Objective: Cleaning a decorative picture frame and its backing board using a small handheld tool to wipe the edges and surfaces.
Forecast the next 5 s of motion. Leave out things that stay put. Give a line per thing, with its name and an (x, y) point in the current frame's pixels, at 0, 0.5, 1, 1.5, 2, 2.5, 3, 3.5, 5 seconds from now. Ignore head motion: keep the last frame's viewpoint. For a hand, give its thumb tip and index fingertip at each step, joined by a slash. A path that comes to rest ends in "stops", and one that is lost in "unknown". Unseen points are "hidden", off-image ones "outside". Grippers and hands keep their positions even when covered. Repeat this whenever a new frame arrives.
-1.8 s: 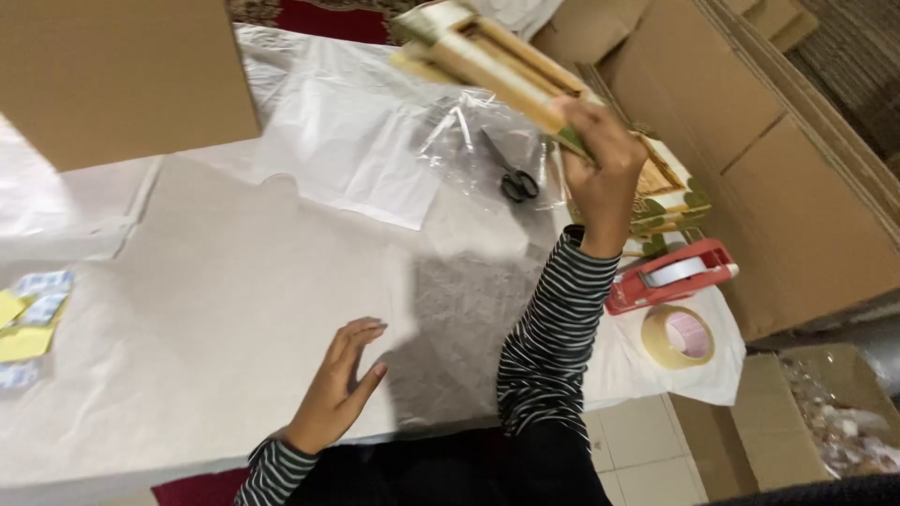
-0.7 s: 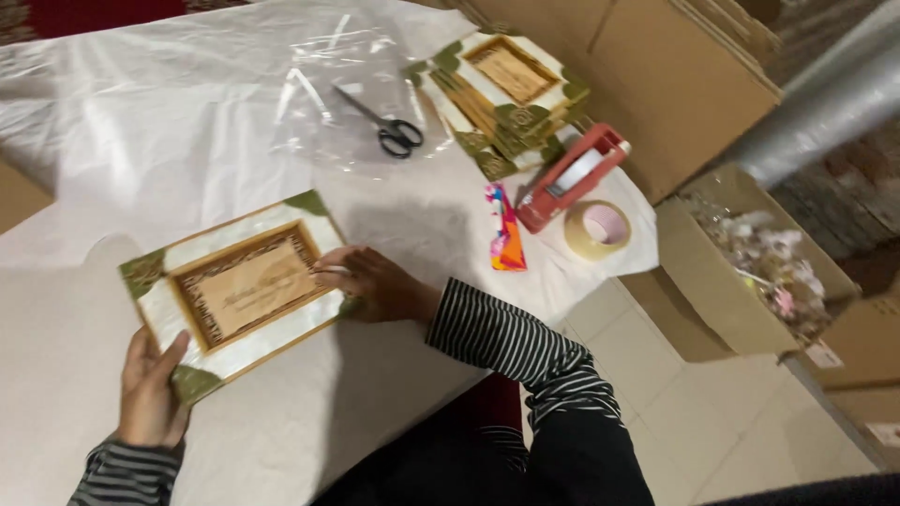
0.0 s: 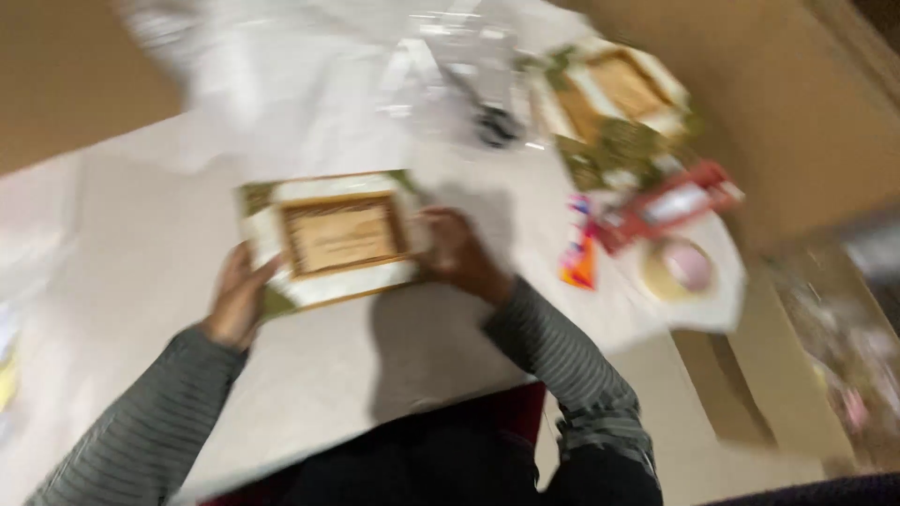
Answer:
green and white decorative picture frame: (339, 239) (333, 214) (344, 251) (343, 262) (342, 255) (345, 256) (345, 259) (339, 264) (329, 255)
small pink and orange cloth: (579, 245) (577, 206) (403, 189) (166, 279) (365, 161) (384, 167) (361, 218) (229, 266) (409, 134)
left hand: (280, 255)/(271, 234) (251, 248)/(238, 206) (271, 298)/(254, 263) (274, 303)/(248, 268) (270, 305)/(248, 268) (275, 307)/(250, 272) (279, 312)/(254, 275) (275, 312)/(251, 275) (271, 282)/(257, 272)
right hand: (413, 260)/(420, 224) (566, 225)/(583, 216) (435, 176)/(432, 146) (207, 255)/(200, 247) (386, 137)/(388, 122) (411, 152)/(412, 124) (348, 211)/(367, 191) (256, 257)/(250, 244) (431, 130)/(415, 114)

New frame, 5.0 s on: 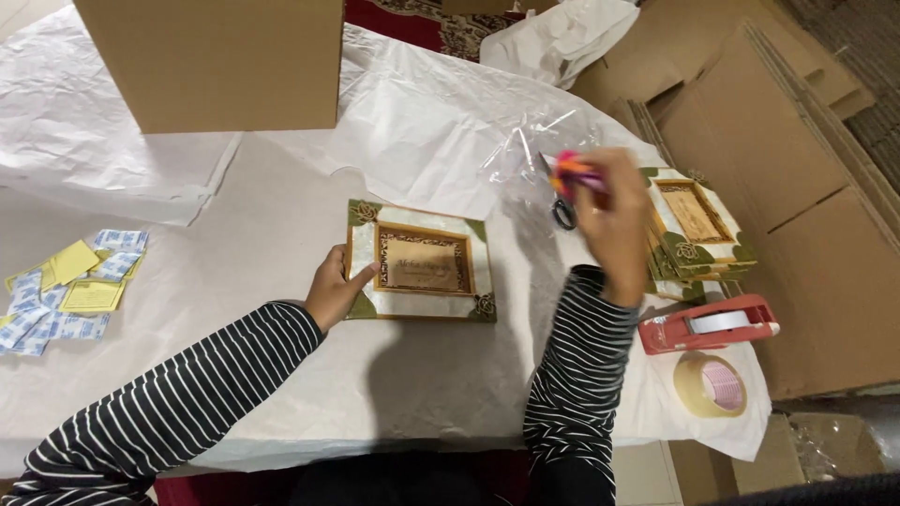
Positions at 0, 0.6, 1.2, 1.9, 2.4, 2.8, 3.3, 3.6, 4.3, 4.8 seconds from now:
small pink and orange cloth: (577, 176) (696, 96) (546, 156) (450, 240) (356, 322) (365, 241) (388, 225) (371, 228) (366, 233) (364, 268)
left hand: (375, 264)/(362, 253) (418, 325)/(423, 276) outside (273, 94)/(264, 91) (359, 201)/(346, 197) (362, 213)/(360, 211) stops
right hand: (575, 182)/(573, 165) (681, 88)/(694, 73) (550, 156)/(544, 147) (260, 429)/(276, 420) (358, 322)/(352, 317) (384, 253)/(366, 250) (396, 228)/(389, 228) (381, 254)/(371, 242) (375, 252)/(366, 247) (362, 272)/(358, 264)

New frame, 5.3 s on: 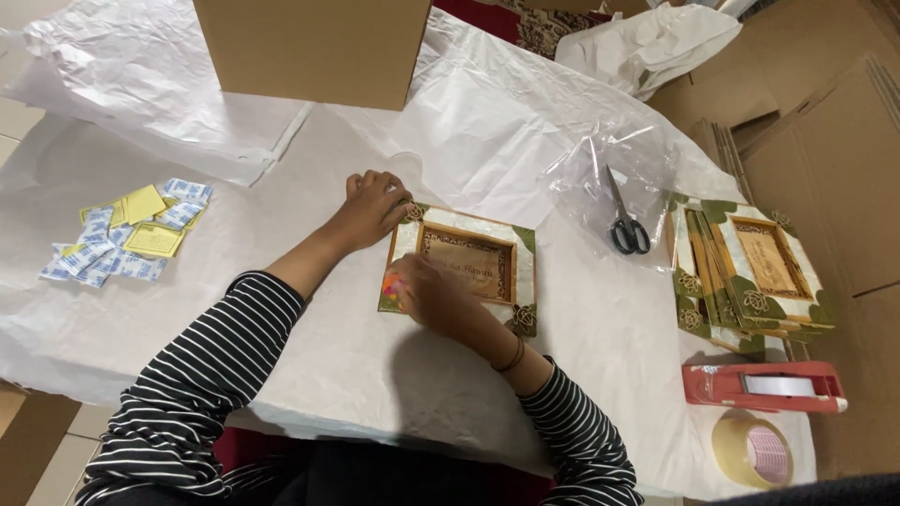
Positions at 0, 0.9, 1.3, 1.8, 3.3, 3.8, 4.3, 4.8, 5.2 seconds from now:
small pink and orange cloth: (394, 288) (491, 318) (519, 306) (533, 239) (514, 238) (531, 227) (523, 224) (523, 222) (542, 225)
right hand: (396, 285)/(392, 272) (492, 321)/(496, 321) (517, 314)/(522, 307) (533, 247)/(528, 235) (515, 253)/(509, 253) (535, 248)/(522, 242) (525, 248)/(516, 232) (521, 246)/(510, 228) (531, 242)/(532, 222)

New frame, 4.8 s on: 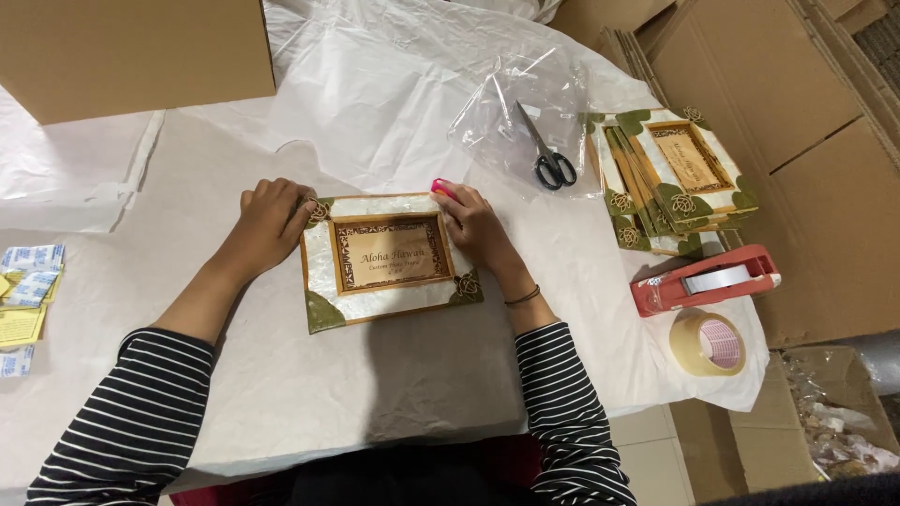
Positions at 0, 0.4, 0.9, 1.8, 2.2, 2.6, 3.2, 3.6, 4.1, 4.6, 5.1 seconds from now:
small pink and orange cloth: (440, 187) (460, 184) (464, 201) (472, 192) (519, 179) (517, 185) (506, 182) (502, 182) (498, 185) (496, 186) (505, 181)
right hand: (445, 212)/(429, 196) (454, 206)/(449, 184) (447, 209)/(453, 195) (462, 193)/(461, 183) (520, 176)/(517, 165) (502, 179)/(509, 172) (498, 179)/(498, 168) (500, 179)/(501, 167) (489, 182)/(491, 169) (488, 182)/(488, 170) (499, 180)/(501, 166)

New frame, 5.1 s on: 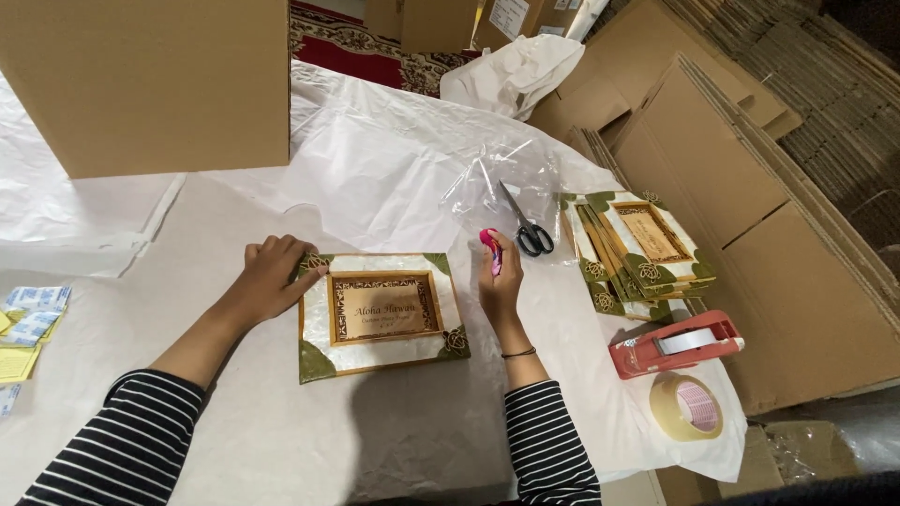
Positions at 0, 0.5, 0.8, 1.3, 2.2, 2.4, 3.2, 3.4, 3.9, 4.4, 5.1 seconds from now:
small pink and orange cloth: (491, 247) (495, 247) (497, 242) (492, 247) (343, 266) (390, 264) (408, 286) (420, 278) (331, 283) (333, 333) (447, 315)
left hand: (325, 271)/(315, 255) (327, 271)/(317, 255) (325, 271)/(316, 254) (324, 274)/(315, 255) (325, 281)/(311, 260) (322, 282)/(310, 259) (322, 279)/(310, 258) (321, 280)/(308, 258) (317, 272)/(308, 261) (330, 301)/(311, 262) (330, 302)/(313, 261)
right hand: (485, 246)/(487, 234) (490, 246)/(495, 235) (494, 245)/(498, 239) (491, 248)/(492, 242) (343, 270)/(334, 269) (397, 267)/(391, 266) (409, 287)/(410, 285) (428, 278)/(422, 283) (332, 286)/(328, 283) (342, 341)/(334, 332) (452, 317)/(442, 310)

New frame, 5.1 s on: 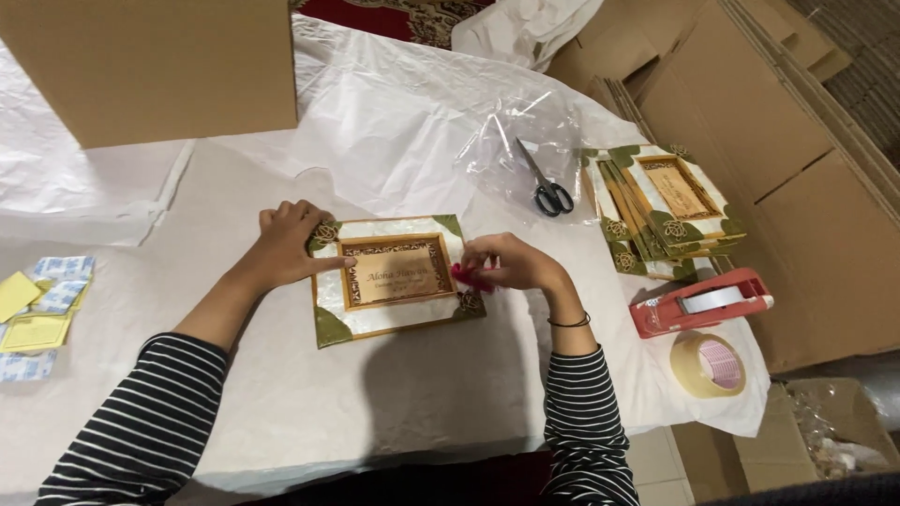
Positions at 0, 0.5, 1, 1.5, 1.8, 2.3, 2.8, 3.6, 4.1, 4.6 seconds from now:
green and white decorative picture frame: (395, 277) (395, 277) (395, 277) (395, 277) (406, 263) (435, 260) stops
small pink and orange cloth: (468, 275) (483, 269) (450, 244) (463, 228) (498, 204) (561, 210) (501, 223) (484, 227) (537, 216) (537, 221)
left hand: (352, 265)/(332, 224) (354, 263)/(334, 221) (355, 264)/(334, 222) (354, 266)/(334, 221) (366, 256)/(333, 197) (381, 291)/(326, 258) (382, 293)/(337, 262) (384, 294)/(340, 260) (383, 294)/(340, 265) (374, 287)/(334, 262)
right hand: (473, 278)/(464, 271) (480, 269)/(475, 263) (449, 248)/(442, 245) (461, 228)/(453, 219) (491, 208)/(490, 193) (565, 216)/(573, 208) (496, 235)/(495, 223) (478, 236)/(474, 226) (528, 226)/(532, 205) (519, 231)/(532, 210)

